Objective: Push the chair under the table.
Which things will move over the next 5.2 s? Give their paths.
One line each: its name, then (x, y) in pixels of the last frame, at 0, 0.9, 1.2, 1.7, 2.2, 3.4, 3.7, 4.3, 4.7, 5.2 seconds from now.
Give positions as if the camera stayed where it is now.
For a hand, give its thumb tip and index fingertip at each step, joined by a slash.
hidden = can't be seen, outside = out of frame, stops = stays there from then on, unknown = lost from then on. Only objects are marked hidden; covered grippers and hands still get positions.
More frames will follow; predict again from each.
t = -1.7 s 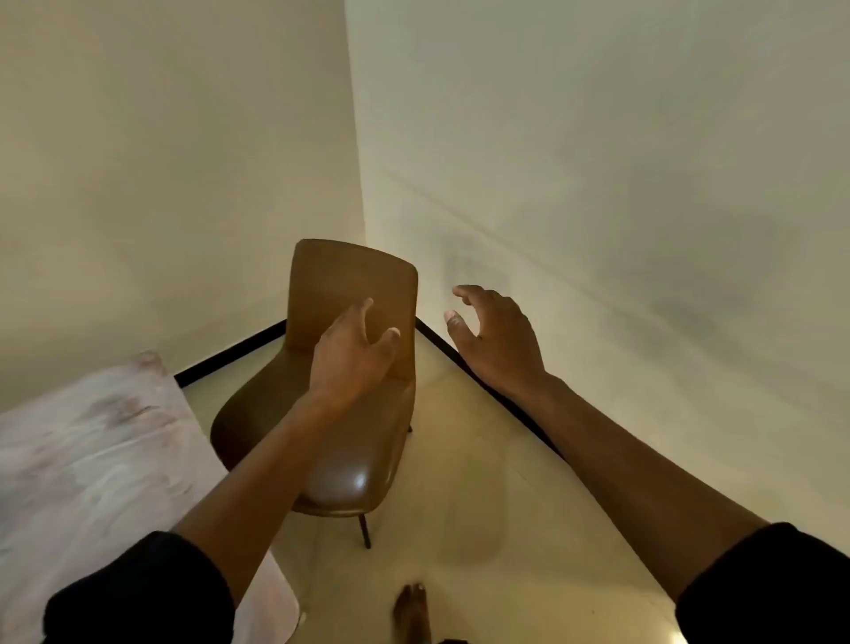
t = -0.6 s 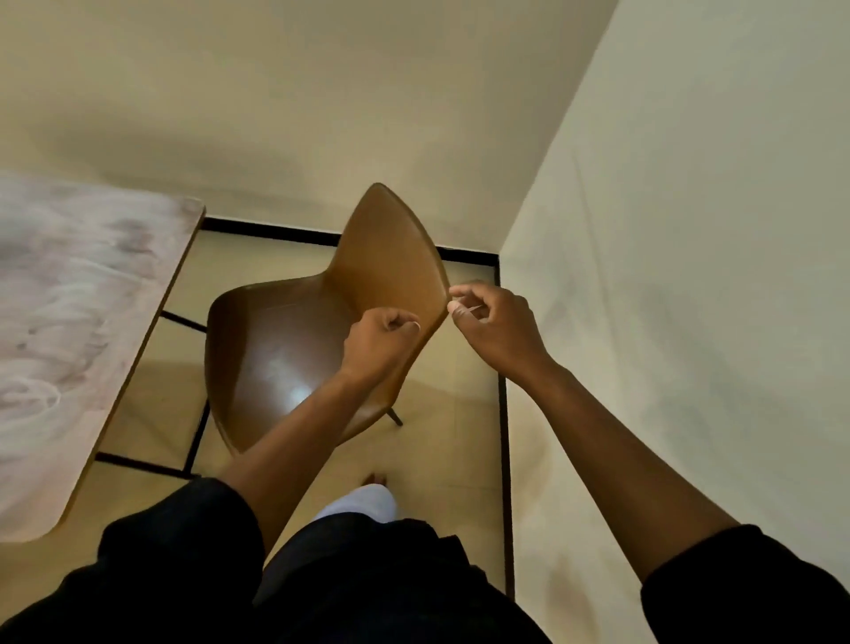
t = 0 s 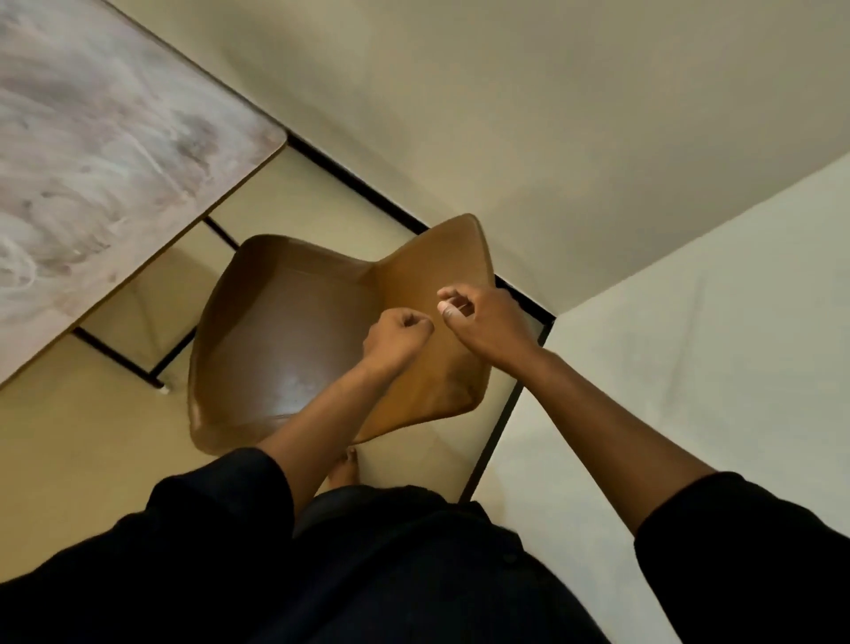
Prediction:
brown chair: (345, 332) (359, 344) (360, 343) (358, 341) (311, 337) (296, 345) (289, 346) (292, 345) (297, 337) (298, 338)
left hand: (427, 318)/(434, 321) (406, 370)/(404, 395) (415, 382)/(411, 398) (396, 394)/(411, 404) (316, 414)/(319, 427) (263, 429)/(266, 441) (253, 434)/(253, 448) (308, 386)/(304, 410) (392, 383)/(338, 372) (338, 437)/(325, 380)
right hand: (441, 303)/(440, 291) (414, 270)/(413, 261) (414, 261)/(418, 255) (403, 246)/(411, 243) (381, 255)/(389, 254) (372, 274)/(383, 275) (367, 276)/(376, 280) (359, 323)/(376, 318) (411, 363)/(367, 342) (407, 328)/(370, 340)

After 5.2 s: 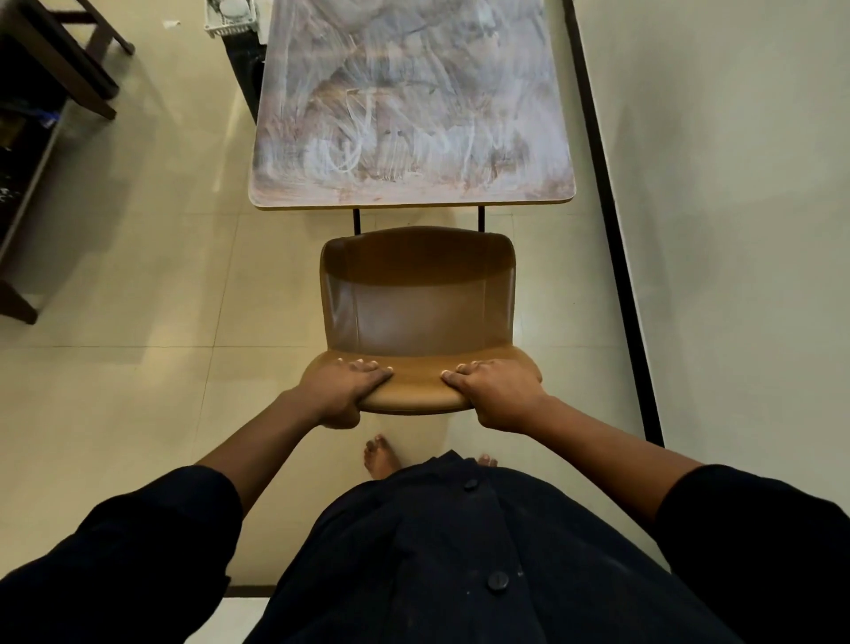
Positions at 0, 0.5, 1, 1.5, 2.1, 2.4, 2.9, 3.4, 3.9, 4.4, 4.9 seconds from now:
left hand: (352, 404)/(391, 363) (356, 403)/(395, 362) (409, 387)/(431, 355) (504, 344)/(527, 329) (664, 247)/(674, 232) (679, 165)/(693, 150) (675, 46)/(688, 37) outside outside outside outside
right hand: (475, 394)/(441, 371) (480, 388)/(444, 368) (450, 388)/(445, 371) (563, 317)/(552, 314) (747, 241)/(732, 246) (749, 159)/(737, 167) (730, 40)/(719, 46) outside outside outside outside

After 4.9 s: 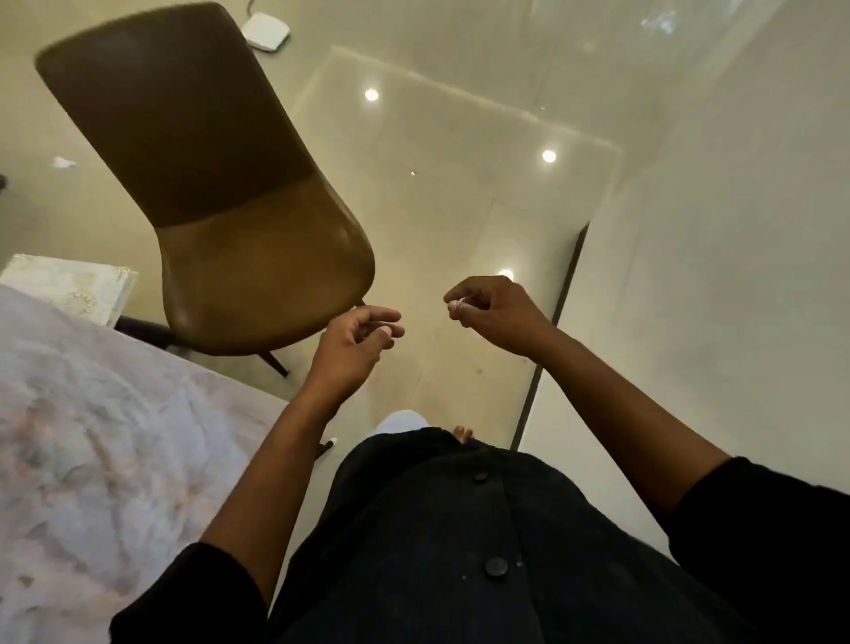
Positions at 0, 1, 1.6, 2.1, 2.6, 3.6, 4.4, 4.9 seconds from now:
brown chair: (232, 199) (232, 199) (232, 199) (232, 199) (236, 200) (252, 219) (261, 267) (266, 298)
left hand: (381, 331)/(396, 318) (289, 55)/(295, 49) (240, 34)/(239, 38) (187, 43)/(191, 66) (199, 91)/(222, 108) (259, 97)/(271, 99) (287, 154)/(303, 161) (301, 213)/(317, 219)
right hand: (451, 305)/(446, 306) (316, 7)/(315, 17) outside/(219, 1) (163, 46)/(165, 61) (135, 95)/(129, 96) (111, 129)/(96, 125) (125, 130)/(121, 127) (154, 152)/(150, 146)

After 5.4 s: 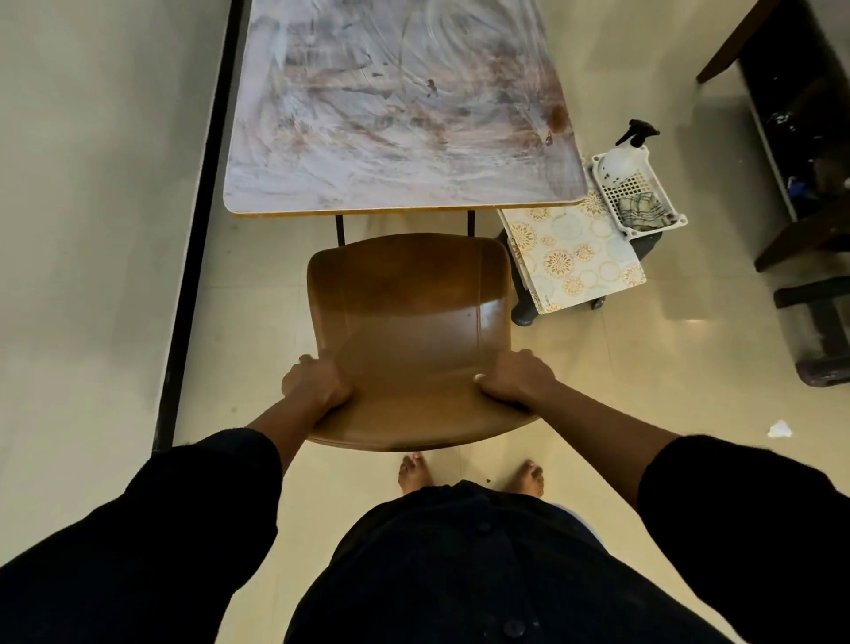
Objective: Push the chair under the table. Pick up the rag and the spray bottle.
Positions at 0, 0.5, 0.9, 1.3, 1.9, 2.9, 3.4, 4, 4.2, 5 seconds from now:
brown chair: (414, 345) (414, 341) (415, 335) (409, 328) (389, 332) stops
left hand: (348, 376)/(326, 362) (385, 448)/(407, 396) (363, 431)/(411, 390) (345, 426)/(396, 385) (485, 406)/(496, 374) (825, 284)/(837, 279) outside outside outside outside
right hand: (478, 375)/(492, 380) (452, 456)/(464, 407) (472, 432)/(456, 398) (454, 426)/(439, 394) (511, 406)/(505, 390) outside outside outside outside outside

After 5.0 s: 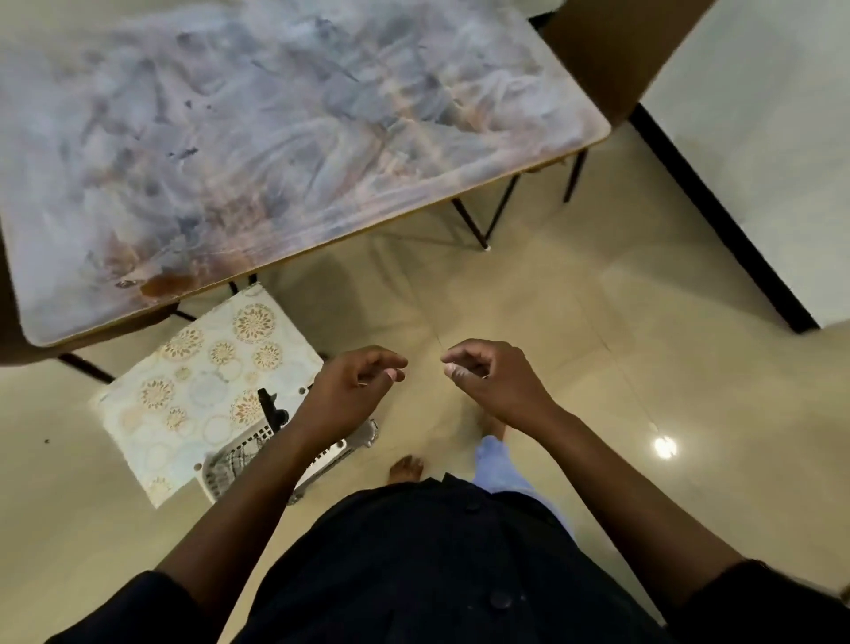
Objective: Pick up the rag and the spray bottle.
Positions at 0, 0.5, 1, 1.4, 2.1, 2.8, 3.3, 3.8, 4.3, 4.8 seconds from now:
checkered rag: (239, 461) (239, 461) (239, 461) (239, 461) (237, 480) (223, 482) (162, 462) (186, 390) (203, 384) (187, 374)
left hand: (390, 372)/(403, 363) (358, 359)/(362, 343) (245, 421)/(238, 404) (238, 481)/(228, 472) (247, 472)/(256, 479) (231, 468)/(218, 488) (136, 482)/(132, 481) (283, 414)/(253, 436) (280, 412)/(260, 421) (255, 419)/(238, 429)
right hand: (449, 370)/(444, 364) (410, 294)/(402, 295) (262, 328)/(259, 332) (181, 425)/(178, 430) (257, 437)/(242, 453) (218, 472)/(215, 474) (178, 449)/(172, 467) (190, 390)/(183, 398) (203, 387)/(199, 390) (186, 377)/(182, 379)

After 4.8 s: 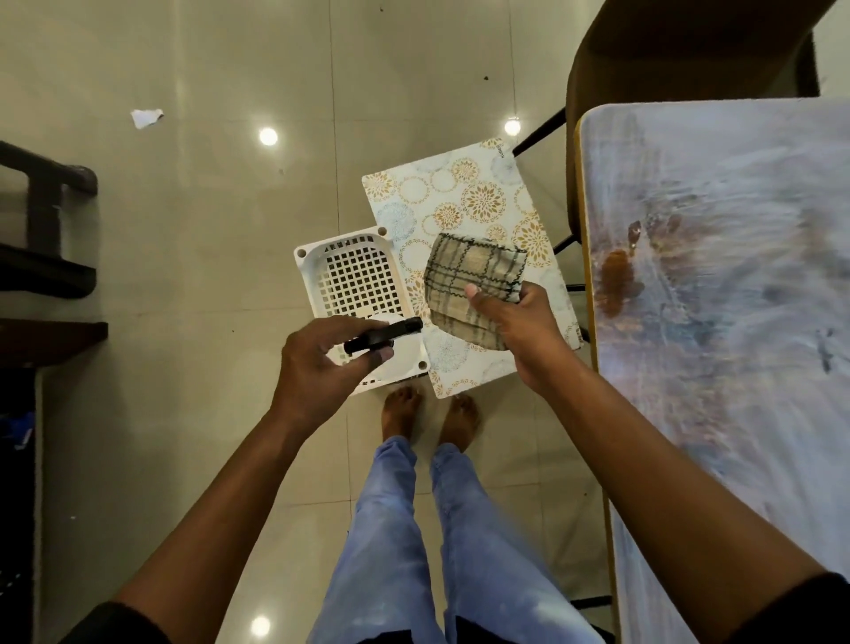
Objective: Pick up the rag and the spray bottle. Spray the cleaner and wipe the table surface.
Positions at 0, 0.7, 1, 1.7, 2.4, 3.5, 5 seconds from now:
checkered rag: (473, 288) (669, 352) outside outside outside outside outside
white spray bottle with black nozzle: (382, 352) (504, 438) (568, 524) outside outside outside (540, 640)
left hand: (384, 351)/(379, 328) (620, 448)/(583, 419) (744, 615)/(731, 559) outside outside outside outside
right hand: (468, 288)/(467, 282) (657, 360)/(648, 351) (831, 578)/(835, 565) outside outside outside outside

